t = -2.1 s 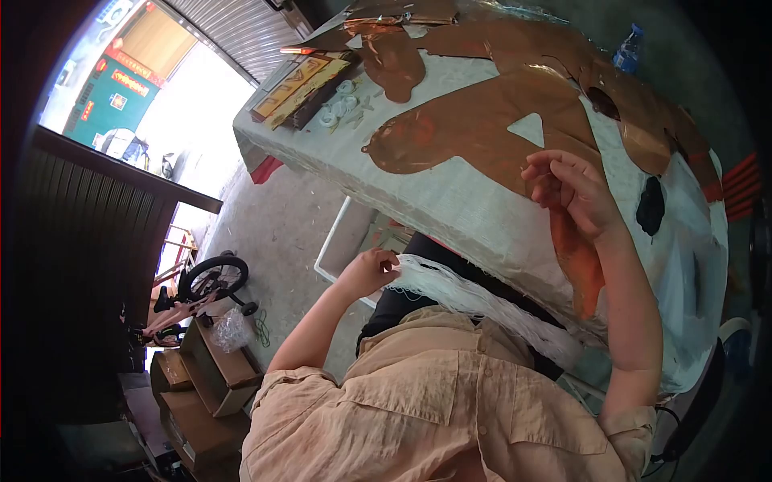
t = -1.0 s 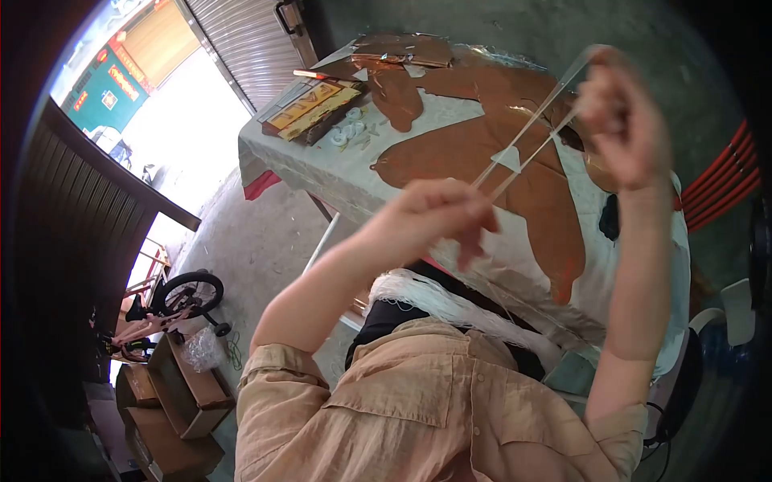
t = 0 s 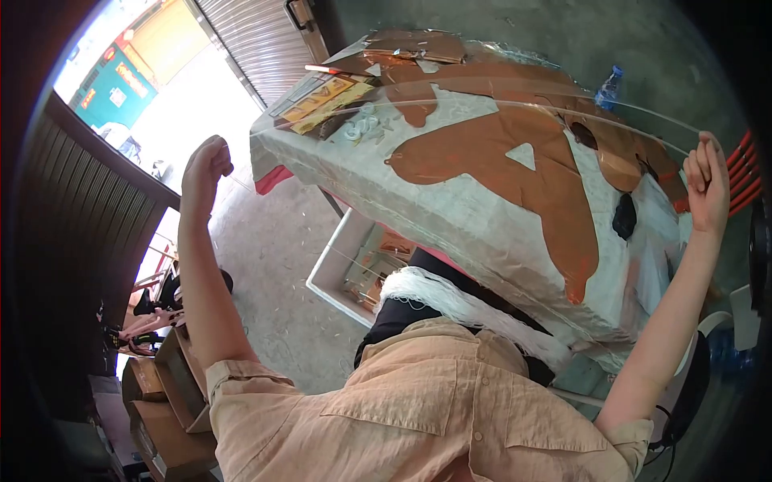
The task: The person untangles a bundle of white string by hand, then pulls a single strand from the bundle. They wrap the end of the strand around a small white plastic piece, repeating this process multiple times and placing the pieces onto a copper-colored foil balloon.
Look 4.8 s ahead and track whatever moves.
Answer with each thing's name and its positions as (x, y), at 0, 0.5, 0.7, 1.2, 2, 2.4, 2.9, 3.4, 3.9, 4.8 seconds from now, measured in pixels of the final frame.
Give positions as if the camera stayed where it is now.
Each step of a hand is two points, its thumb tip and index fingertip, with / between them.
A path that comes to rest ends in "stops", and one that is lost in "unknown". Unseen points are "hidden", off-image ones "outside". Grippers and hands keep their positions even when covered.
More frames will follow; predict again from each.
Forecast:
white string strand: (507, 96) (546, 189) (525, 184) (537, 181) (545, 190) (551, 180) (547, 193) (552, 173) stops
left hand: (217, 146)/(222, 153) (332, 202)/(345, 190) (518, 189)/(512, 142) (528, 179)/(520, 193) (538, 179)/(534, 185) (539, 185)/(537, 188) (542, 172)/(540, 184) (552, 184)/(546, 197) (548, 175)/(544, 188) (537, 177)/(534, 186)
right hand: (709, 144)/(698, 132) (588, 157)/(582, 160) (545, 178)/(533, 179) (553, 183)/(545, 182) (552, 194)/(541, 197) (566, 181)/(551, 180) (556, 193)/(539, 196) (560, 177)/(543, 173) (576, 183)/(558, 180) (573, 184)/(553, 178)

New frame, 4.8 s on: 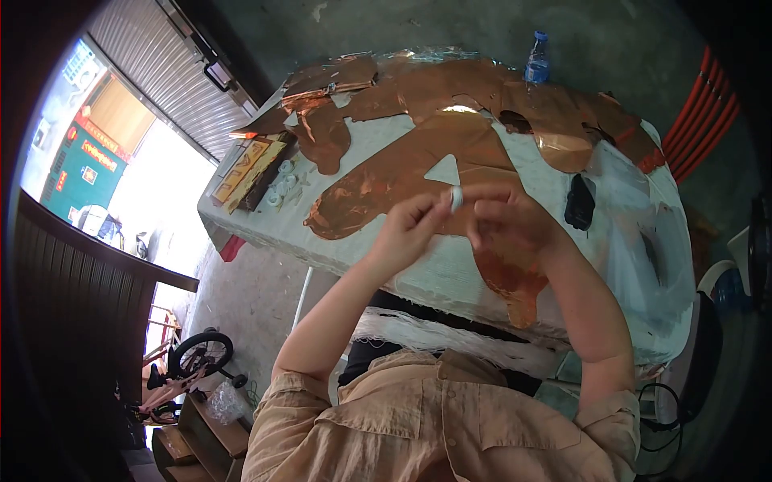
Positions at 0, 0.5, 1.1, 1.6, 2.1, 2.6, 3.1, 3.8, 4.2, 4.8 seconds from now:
white string strand: (456, 198) (451, 198) (451, 202) (455, 231) (453, 235) (455, 241) (420, 230) (273, 203) stops
left hand: (441, 206)/(443, 216) (453, 217)/(452, 225) (451, 222)/(450, 219) (442, 234)/(435, 229) (442, 239)/(443, 234) (438, 239)/(434, 241) (403, 236)/(398, 236) (269, 210)/(264, 198) (362, 311)/(362, 308) (371, 319)/(371, 317)
right hand: (478, 208)/(453, 206) (466, 205)/(449, 205) (460, 212)/(447, 204) (455, 244)/(458, 243) (453, 237)/(451, 243) (457, 222)/(447, 240) (470, 193)/(450, 194) (462, 212)/(444, 209) stops

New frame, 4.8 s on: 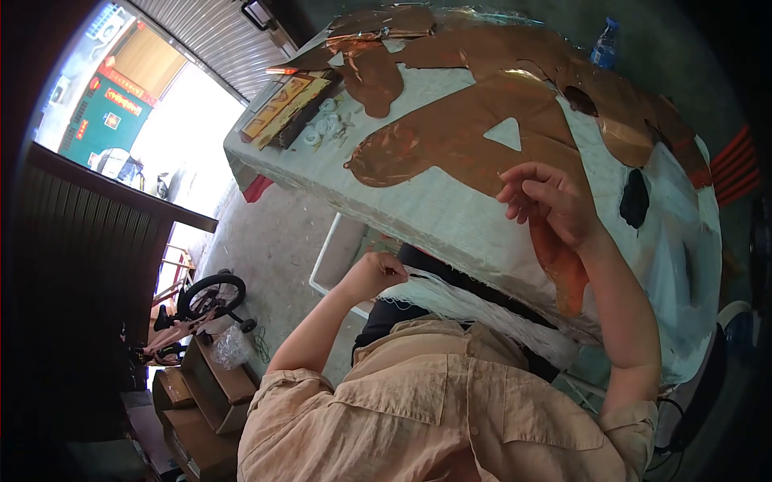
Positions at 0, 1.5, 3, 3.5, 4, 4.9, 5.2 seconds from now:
bundle of white string: (473, 308) (463, 293) stops
white string strand: (413, 276) (428, 25) (393, 113) (449, 147) (470, 139) (477, 122) (478, 120)
left hand: (403, 279)/(403, 277) (336, 122)/(364, 173) (296, 99)/(308, 100) (438, 136)/(439, 120) (456, 124)/(455, 139) (455, 104)/(462, 126) (456, 112)/(465, 131)

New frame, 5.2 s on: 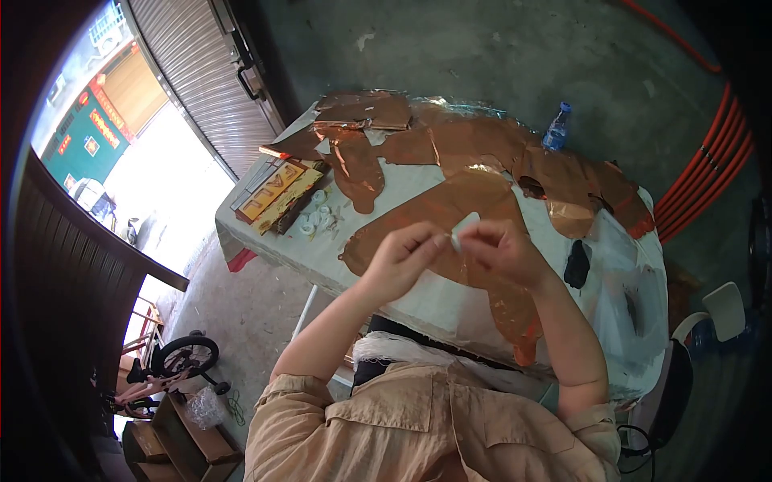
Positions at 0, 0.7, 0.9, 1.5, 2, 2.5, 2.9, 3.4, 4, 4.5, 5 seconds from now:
bundle of white string: (437, 357) (437, 357) (437, 357) (437, 357) (437, 357) (437, 357) (448, 360) (451, 361) (461, 362) (452, 366) (452, 366)
white string strand: (456, 242) (448, 235) (445, 244) (417, 247) (331, 202) (337, 206) stops
white string strand: hidden hidden hidden hidden hidden hidden hidden hidden hidden (449, 318) (456, 292)
left hand: (443, 240)/(447, 251) (444, 254)/(442, 250) (440, 258)/(433, 250) (412, 246)/(402, 245) (319, 198)/(317, 194) (370, 307)/(373, 305) (436, 353)/(439, 347) (441, 361)/(442, 359) (443, 363)/(442, 359) (438, 322)/(442, 319) (448, 285)/(447, 279)
right hand: (469, 230)/(459, 230) (458, 245)/(445, 236) (451, 257)/(443, 250) (466, 241)/(452, 238) (491, 240)/(481, 236) (487, 244)/(476, 242) (484, 247)/(474, 245) (482, 250)/(473, 248) (476, 260)/(466, 258) (461, 327)/(462, 329) (463, 295)/(467, 299)

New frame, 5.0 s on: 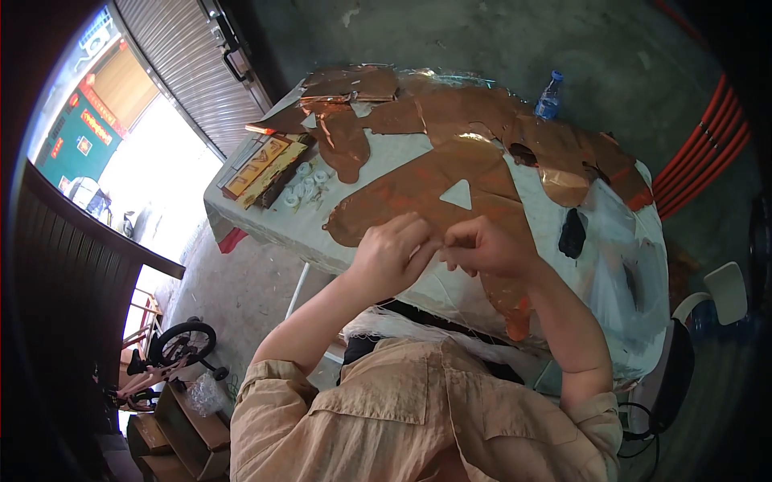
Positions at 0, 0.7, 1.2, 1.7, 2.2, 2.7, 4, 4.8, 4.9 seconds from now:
white string strand: (439, 255) (509, 185) (429, 153) (224, 248) (439, 227) (444, 217) (453, 230) (446, 226) (445, 228)
left hand: (430, 247)/(428, 241) (376, 227)/(372, 250) (212, 177)/(222, 198) (198, 164)/(195, 186) (441, 232)/(443, 211) (437, 219)/(433, 222) (441, 213)/(445, 224) (438, 222)/(433, 217) (439, 221)/(437, 220)
right hand: (447, 258)/(452, 263) (652, 137)/(645, 135) (671, 179)/(667, 179) (626, 212)/(621, 229) (441, 235)/(440, 239) (455, 214)/(448, 219) (463, 241)/(452, 243) (451, 229)/(445, 231) (449, 236)/(446, 238)

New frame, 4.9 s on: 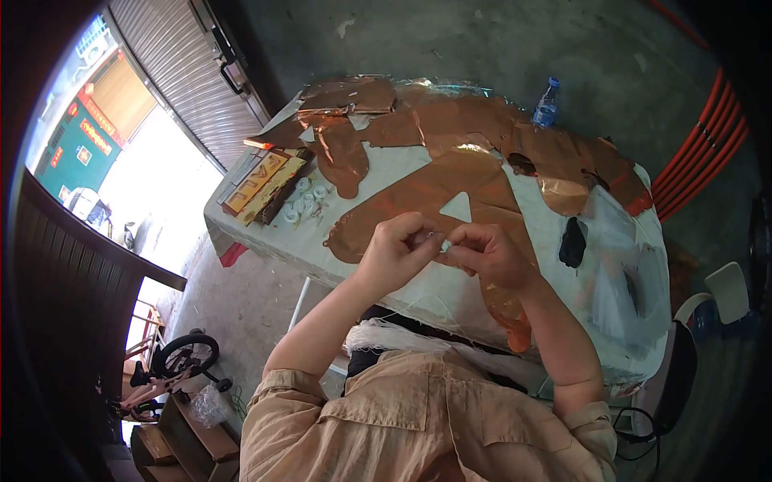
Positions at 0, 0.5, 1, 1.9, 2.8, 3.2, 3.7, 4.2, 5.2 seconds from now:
white string strand: (445, 246) (453, 240) (447, 244) (335, 196) (435, 236) (417, 230) (423, 224) (431, 251) (434, 243)
left hand: (439, 240)/(437, 238) (440, 255)/(445, 243) (438, 250)/(434, 248) (331, 194)/(329, 201) (426, 236)/(429, 233) (410, 228)/(415, 228) (413, 221)/(422, 224) (425, 254)/(421, 244) (426, 240)/(426, 226)
right hand: (449, 254)/(446, 255) (463, 238)/(452, 247) (457, 237)/(449, 245) (468, 241)/(462, 238) (443, 227)/(437, 220) (468, 227)/(462, 212) (436, 265)/(432, 255) (444, 247)/(445, 245) (444, 236)/(437, 240)

